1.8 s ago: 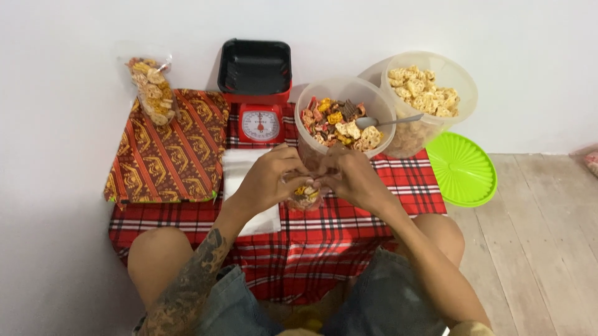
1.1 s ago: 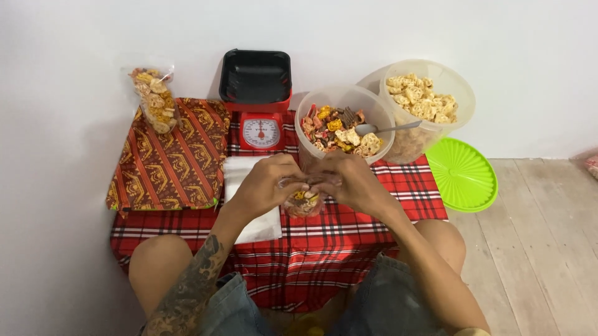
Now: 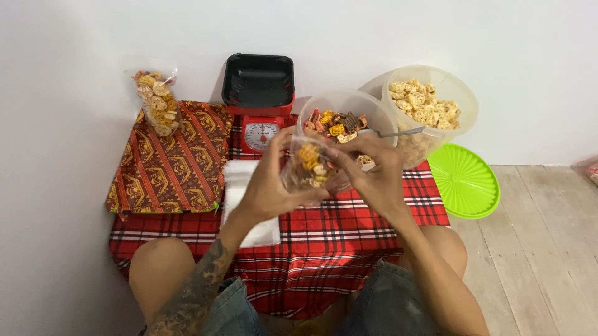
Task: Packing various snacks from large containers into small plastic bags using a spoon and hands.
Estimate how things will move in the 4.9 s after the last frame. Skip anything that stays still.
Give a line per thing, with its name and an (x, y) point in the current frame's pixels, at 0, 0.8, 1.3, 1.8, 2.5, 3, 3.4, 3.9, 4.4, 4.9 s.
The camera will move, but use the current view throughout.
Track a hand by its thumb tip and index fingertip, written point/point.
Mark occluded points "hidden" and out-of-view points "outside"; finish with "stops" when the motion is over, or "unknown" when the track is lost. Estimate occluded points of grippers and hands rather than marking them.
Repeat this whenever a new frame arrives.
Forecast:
small clear zip bag of mixed snacks: (309, 168) (295, 156) (292, 156) stops
metal spoon: (391, 133) (389, 132) (383, 112) (334, 146) (320, 139) (318, 140) (324, 144) (301, 147) (318, 137) (314, 151)
left hand: (330, 200)/(297, 128) (315, 175)/(286, 111) (308, 176)/(284, 113) (307, 179)/(283, 115) (308, 175)/(278, 113) (312, 175)/(279, 111) (314, 173)/(278, 110) (318, 175)/(281, 116) (311, 173)/(275, 114) (315, 173)/(276, 112)
right hand: (331, 154)/(332, 150) (394, 130)/(401, 117) (409, 107)/(395, 108) (348, 139)/(338, 144) (333, 131)/(322, 136) (329, 132)/(322, 136) (341, 132)/(327, 136) (314, 146)/(304, 149) (333, 133)/(323, 133) (326, 144)/(320, 147)

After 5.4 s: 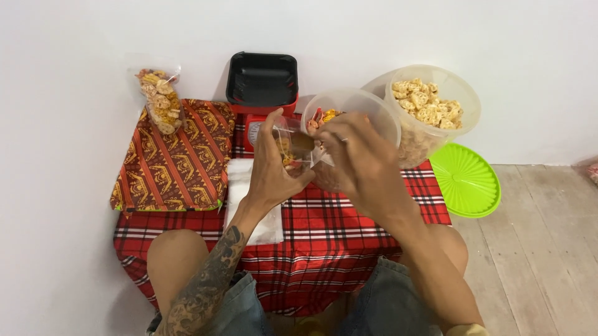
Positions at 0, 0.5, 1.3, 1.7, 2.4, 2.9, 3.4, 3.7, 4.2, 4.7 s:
metal spoon: (314, 141) (309, 142) (311, 134) (317, 143) (315, 146) (326, 133) (317, 138) (316, 140) (380, 103) (364, 137)
left hand: (314, 171)/(281, 110) (314, 168)/(281, 109) (315, 164)/(276, 109) (311, 164)/(274, 107) (307, 171)/(281, 108) (306, 172)/(281, 108) (305, 173)/(281, 107) (304, 170)/(275, 106) (300, 166)/(267, 102) (302, 163)/(261, 104)
right hand: (327, 135)/(319, 134) (319, 134)/(310, 137) (322, 137)/(315, 134) (340, 129)/(325, 133) (326, 132)/(319, 141) (342, 127)/(329, 129) (329, 131)/(321, 133) (328, 133)/(319, 134) (414, 83)/(396, 90) (376, 137)/(384, 132)

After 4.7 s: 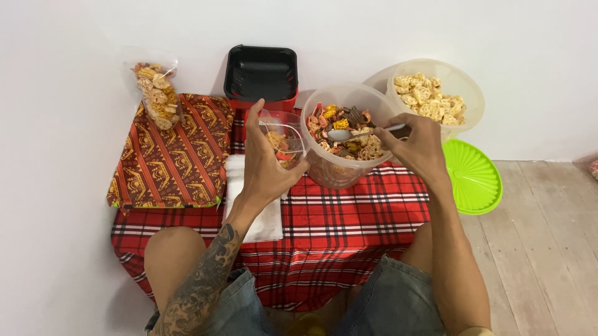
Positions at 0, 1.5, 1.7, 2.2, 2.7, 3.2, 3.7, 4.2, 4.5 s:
small clear zip bag of mixed snacks: (282, 147) (299, 177) (298, 176) (303, 145) (291, 148) (294, 151) stops
metal spoon: (365, 133) (354, 138) (354, 138) (351, 139) (349, 140) (358, 120) (346, 124) (347, 128) (359, 121)
left hand: (302, 159)/(260, 98) (306, 162)/(303, 147) (304, 163)/(304, 149) (336, 178)/(286, 110) (311, 172)/(279, 111) (311, 175)/(285, 105) (305, 175)/(289, 106) (302, 177)/(295, 109) (305, 180)/(294, 109)
right hand: (378, 133)/(386, 128) (315, 157)/(307, 143) (315, 160)/(308, 143) (327, 134)/(328, 119) (370, 149)/(379, 138) (369, 111)/(368, 103) (370, 115)/(362, 115) (369, 106)/(359, 115) (390, 96)/(378, 104)

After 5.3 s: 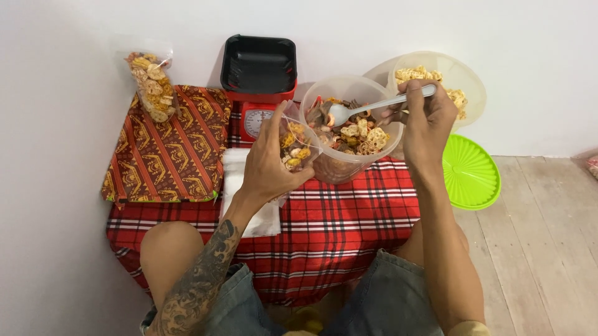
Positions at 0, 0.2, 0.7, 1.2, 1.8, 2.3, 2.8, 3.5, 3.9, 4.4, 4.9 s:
small clear zip bag of mixed snacks: (295, 147) (291, 145) (292, 143) (294, 147) (288, 143) (284, 140) (286, 136) (295, 163) (298, 164) (296, 171) (300, 167)
metal spoon: (378, 105) (396, 97) (382, 104) (332, 127) (399, 102) (355, 135) (351, 127) stops
left hand: (313, 169)/(288, 99) (311, 166)/(283, 97) (309, 163)/(276, 110) (313, 164)/(281, 113) (311, 159)/(273, 110) (306, 152)/(266, 107) (311, 146)/(271, 105) (311, 159)/(305, 125) (303, 155)/(302, 136) (307, 154)/(308, 139) (299, 160)/(299, 154)
right hand: (416, 83)/(402, 89) (435, 79)/(423, 83) (424, 91)/(408, 92) (353, 122)/(344, 122) (444, 90)/(429, 94) (376, 138)/(384, 134) (340, 136)/(340, 125) (314, 146)/(313, 142) (319, 149)/(316, 142) (310, 152)/(307, 145) (312, 154)/(309, 143)

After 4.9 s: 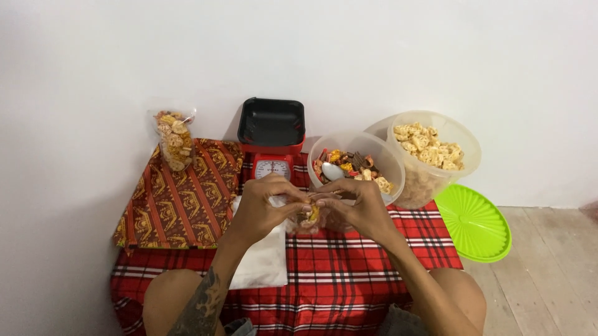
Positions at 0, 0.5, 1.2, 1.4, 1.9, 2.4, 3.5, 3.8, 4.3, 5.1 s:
small clear zip bag of mixed snacks: (307, 215) (305, 224) (320, 226) (317, 229) (314, 229) (313, 232) (313, 224) (318, 233) stops
left hand: (307, 208)/(306, 202) (309, 204)/(308, 198) (310, 216)/(308, 190) (310, 207)/(309, 191) (315, 225)/(314, 196) (314, 222)/(317, 217) (297, 187)/(311, 184) (302, 190)/(312, 187) (316, 224)/(318, 218) (316, 221)/(314, 219)
right hand: (318, 202)/(316, 192) (319, 206)/(318, 200) (337, 219)/(337, 218) (335, 222)/(338, 220) (333, 227)/(335, 222) (328, 221)/(325, 216) (327, 217)/(325, 214) (327, 221)/(330, 219) (330, 219)/(331, 219) (329, 220)/(328, 215)

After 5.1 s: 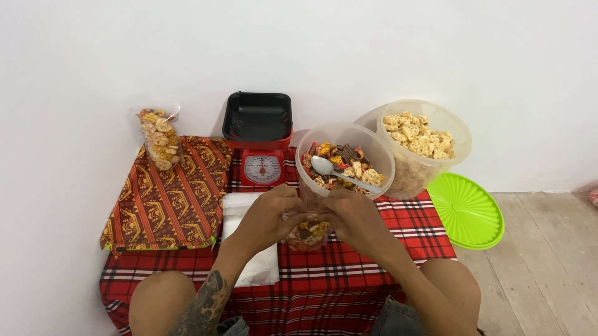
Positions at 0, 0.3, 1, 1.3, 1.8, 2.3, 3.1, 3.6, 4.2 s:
small clear zip bag of mixed snacks: (307, 231) (307, 232) (302, 231) (304, 234) (301, 233) (300, 228) (299, 229) (305, 217) (305, 218)
left hand: (308, 217)/(306, 216) (307, 217)/(306, 214) (306, 204)/(301, 207) (306, 201)/(300, 204) (302, 198)/(297, 203) (299, 197)/(296, 204) (303, 201)/(298, 207) (293, 204)/(293, 196) (291, 202)/(293, 202)
right hand: (322, 216)/(320, 211) (321, 218)/(321, 211) (317, 210)/(316, 203) (322, 200)/(323, 200) (321, 199)/(323, 202) (321, 202)/(319, 201) (317, 206)/(315, 203) (325, 200)/(324, 199) (324, 202)/(324, 200)

